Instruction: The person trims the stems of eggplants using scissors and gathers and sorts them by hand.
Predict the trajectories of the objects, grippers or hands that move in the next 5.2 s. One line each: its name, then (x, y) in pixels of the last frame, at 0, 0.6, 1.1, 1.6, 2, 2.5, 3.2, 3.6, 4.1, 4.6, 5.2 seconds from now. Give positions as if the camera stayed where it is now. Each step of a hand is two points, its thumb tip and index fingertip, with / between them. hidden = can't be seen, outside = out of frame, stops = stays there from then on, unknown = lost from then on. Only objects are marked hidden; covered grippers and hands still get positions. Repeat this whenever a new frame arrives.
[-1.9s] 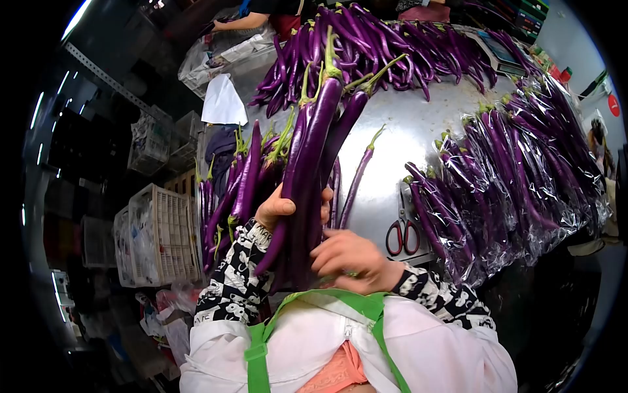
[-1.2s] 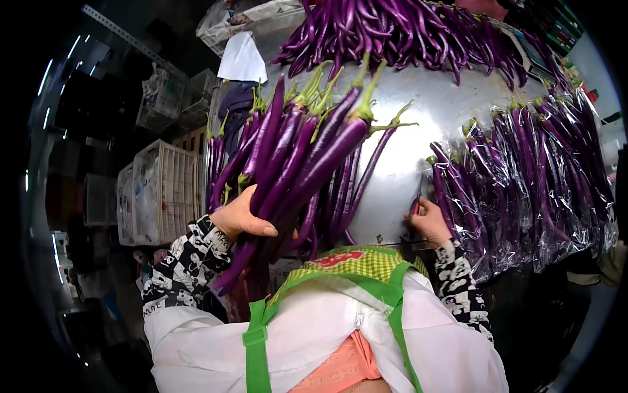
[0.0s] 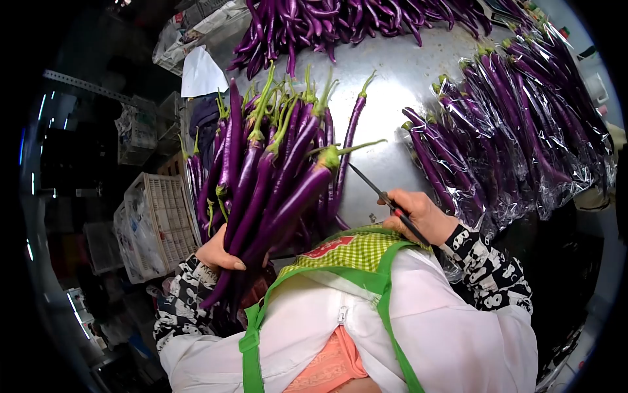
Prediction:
red and black scissors: (388, 201) (377, 192) (374, 197) (382, 165) (380, 169) (376, 196) (364, 195) (353, 191) (360, 191) (356, 164) (401, 166)
bunch of long purple eggplants: (270, 201) (270, 195) (279, 205) (281, 208) (279, 210) (284, 215) (280, 212) (283, 206) (285, 206) (293, 215) (251, 186)
left hand: (242, 273)/(268, 226) (243, 267)/(270, 227) (259, 270)/(270, 217) (260, 273)/(266, 216) (261, 271)/(267, 214) (265, 261)/(268, 210) (269, 264)/(274, 211) (275, 261)/(273, 206) (277, 261)/(275, 209) (281, 267)/(284, 217) (245, 236)/(258, 191)
right hand: (382, 224)/(384, 206) (362, 209)/(367, 184) (365, 208)/(366, 194) (378, 175)/(375, 170) (374, 164)/(369, 179) (371, 203)/(369, 208) (354, 181)/(354, 210) (339, 179)/(340, 208) (338, 196)/(351, 206) (334, 176)/(345, 176) (385, 179)/(401, 164)

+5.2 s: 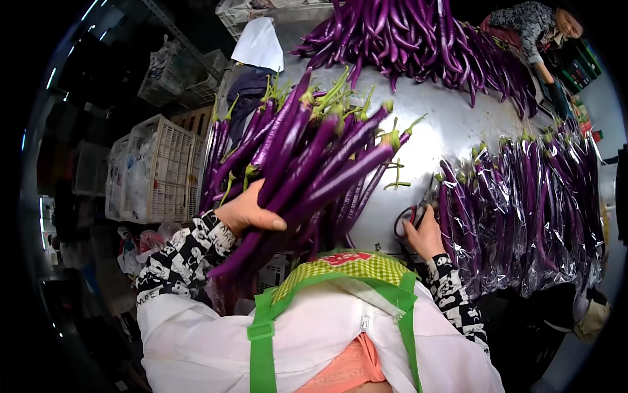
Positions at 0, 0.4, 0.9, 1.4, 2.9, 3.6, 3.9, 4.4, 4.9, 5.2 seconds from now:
bunch of long purple eggplants: (304, 182) (329, 139) (368, 154) (376, 154) (405, 58) (475, 31) (489, 32) hidden hidden hidden
bunch of long purple eggplants: hidden hidden hidden hidden hidden hidden hidden hidden (291, 148) (304, 149)
left hand: (286, 230)/(303, 187) (337, 175)/(339, 146) (363, 147)/(374, 140) (382, 139)/(379, 141) (389, 66)/(378, 60) (409, 90)/(389, 56) (323, 136)/(299, 99) (278, 159)/(253, 132) (264, 165)/(263, 145) (242, 162)/(244, 151)
right hand: (406, 216)/(424, 208) (363, 207)/(386, 163) (385, 175)/(379, 145) (396, 189)/(389, 154) (403, 125)/(412, 78) (463, 35)/(471, 27) (486, 53)/(493, 51) (426, 28)/(429, 17) (311, 158)/(274, 133) (320, 163)/(280, 134)

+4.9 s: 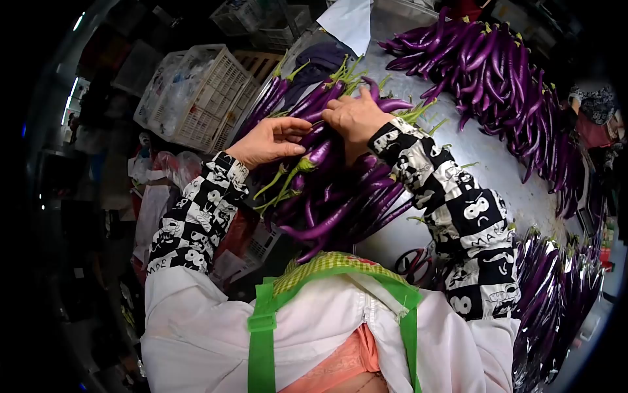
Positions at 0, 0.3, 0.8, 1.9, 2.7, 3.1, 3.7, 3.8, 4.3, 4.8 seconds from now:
red and black scissors: (418, 259) (418, 259) (418, 259) (418, 259) (418, 259) (418, 259) (418, 259) (418, 259) (418, 259) (429, 251)
bunch of long purple eggplants: (339, 142) (351, 151) (400, 137) (417, 233) (425, 231) (432, 238) (419, 211) (419, 211) (437, 189) (430, 189)
left hand: (303, 150)/(310, 127) (282, 135)/(289, 123) (266, 123)/(270, 115) (312, 176)/(306, 158) (342, 208)/(343, 191) (416, 224)/(422, 208) (420, 207)/(427, 189) (417, 205)/(424, 186) (418, 209)/(431, 199) (419, 180)/(449, 193)
right hand: (354, 162)/(327, 119) (360, 172)/(333, 124) (414, 143)/(430, 123) (417, 231)/(413, 211) (424, 236)/(424, 206) (431, 230)/(426, 216) (437, 219)/(429, 206) (443, 214)/(435, 203) (375, 230)/(443, 200) (415, 261)/(443, 253)

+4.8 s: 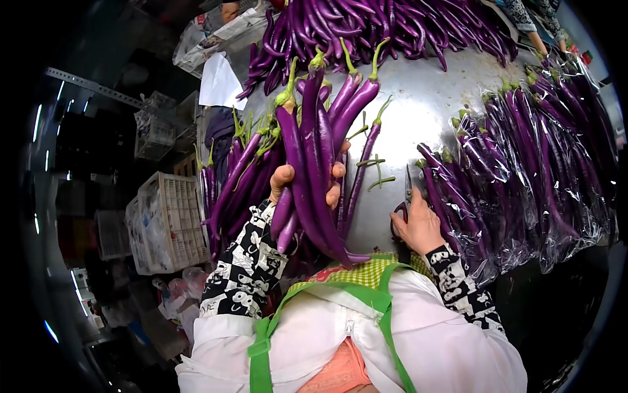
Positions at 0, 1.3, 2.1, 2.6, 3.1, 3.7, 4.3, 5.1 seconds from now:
red and black scissors: (408, 196) (391, 197) (395, 192) (391, 194) (401, 200) (386, 199) (406, 193) (403, 204)
bunch of long purple eggplants: (312, 162) (259, 224) (274, 235) (274, 239) (269, 229) (277, 232) (291, 234) (307, 227)
left hand: (283, 169)/(344, 147) (225, 240)/(285, 229) (228, 265)/(277, 269) (240, 253)/(289, 256) (251, 226)/(294, 231) (255, 244)/(289, 245) (286, 260)/(304, 236) (299, 266)/(306, 221)
right hand: (395, 215)/(413, 189) (382, 222)/(372, 194) (386, 209)/(381, 197) (386, 210)/(385, 207) (397, 216)/(387, 210) (382, 216)/(370, 210) (402, 214)/(393, 205) (401, 220)/(398, 211)

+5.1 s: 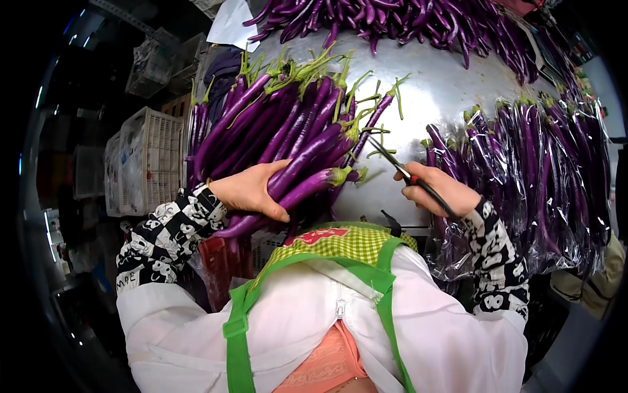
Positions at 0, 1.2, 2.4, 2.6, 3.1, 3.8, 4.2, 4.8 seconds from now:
red and black scissors: (407, 176) (403, 168) (407, 156) (386, 143) (400, 158) stops
bunch of long purple eggplants: (302, 177) (306, 172) (267, 125) (271, 109) (300, 115) (321, 128) (316, 126) (294, 119)
left hand: (286, 219)/(301, 171) (287, 216)/(291, 155) (267, 172)/(280, 126) (249, 122)/(291, 126) (284, 106)/(330, 114) (317, 127)/(330, 115) (314, 124)/(330, 114) (282, 109)/(331, 94)
right hand: (406, 190)/(402, 181) (398, 182)/(394, 172) (403, 180)/(411, 166) (378, 161)/(393, 142) (354, 132)/(349, 134) (328, 162)/(341, 133) (348, 134)/(361, 126) (385, 137)/(392, 132)

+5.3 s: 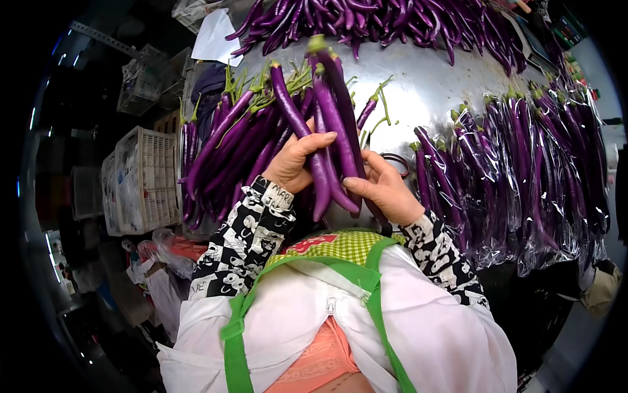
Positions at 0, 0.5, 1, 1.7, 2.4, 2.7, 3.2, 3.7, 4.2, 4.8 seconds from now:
bunch of long purple eggplants: (332, 138) (332, 141) (347, 105) (346, 112) (346, 115) (352, 118) (357, 96) (358, 86) outside outside
long purple eggplant: hidden hidden (332, 93) (331, 108) (331, 113) (334, 117) (319, 101) (310, 113) (291, 97) (288, 104)
slender dark purple eggplant: (310, 142) (303, 146) (314, 120) (313, 133) (321, 139) (322, 143) (312, 121) (339, 143) stops
left hand: (331, 135)/(341, 118) (322, 149)/(339, 147) (349, 128)/(353, 115) (334, 120)/(343, 119) (330, 114)/(337, 112) (332, 122)/(340, 116) (314, 99)/(317, 88) (305, 101)/(302, 85) (297, 101)/(295, 85) (278, 100)/(289, 95)
right hand: (349, 175)/(346, 156) (353, 169)/(346, 152) (318, 183)/(356, 130) (328, 194)/(351, 144) (332, 197)/(360, 145) (339, 187)/(361, 148) (339, 161)/(364, 121) (355, 153)/(360, 122) outside outside

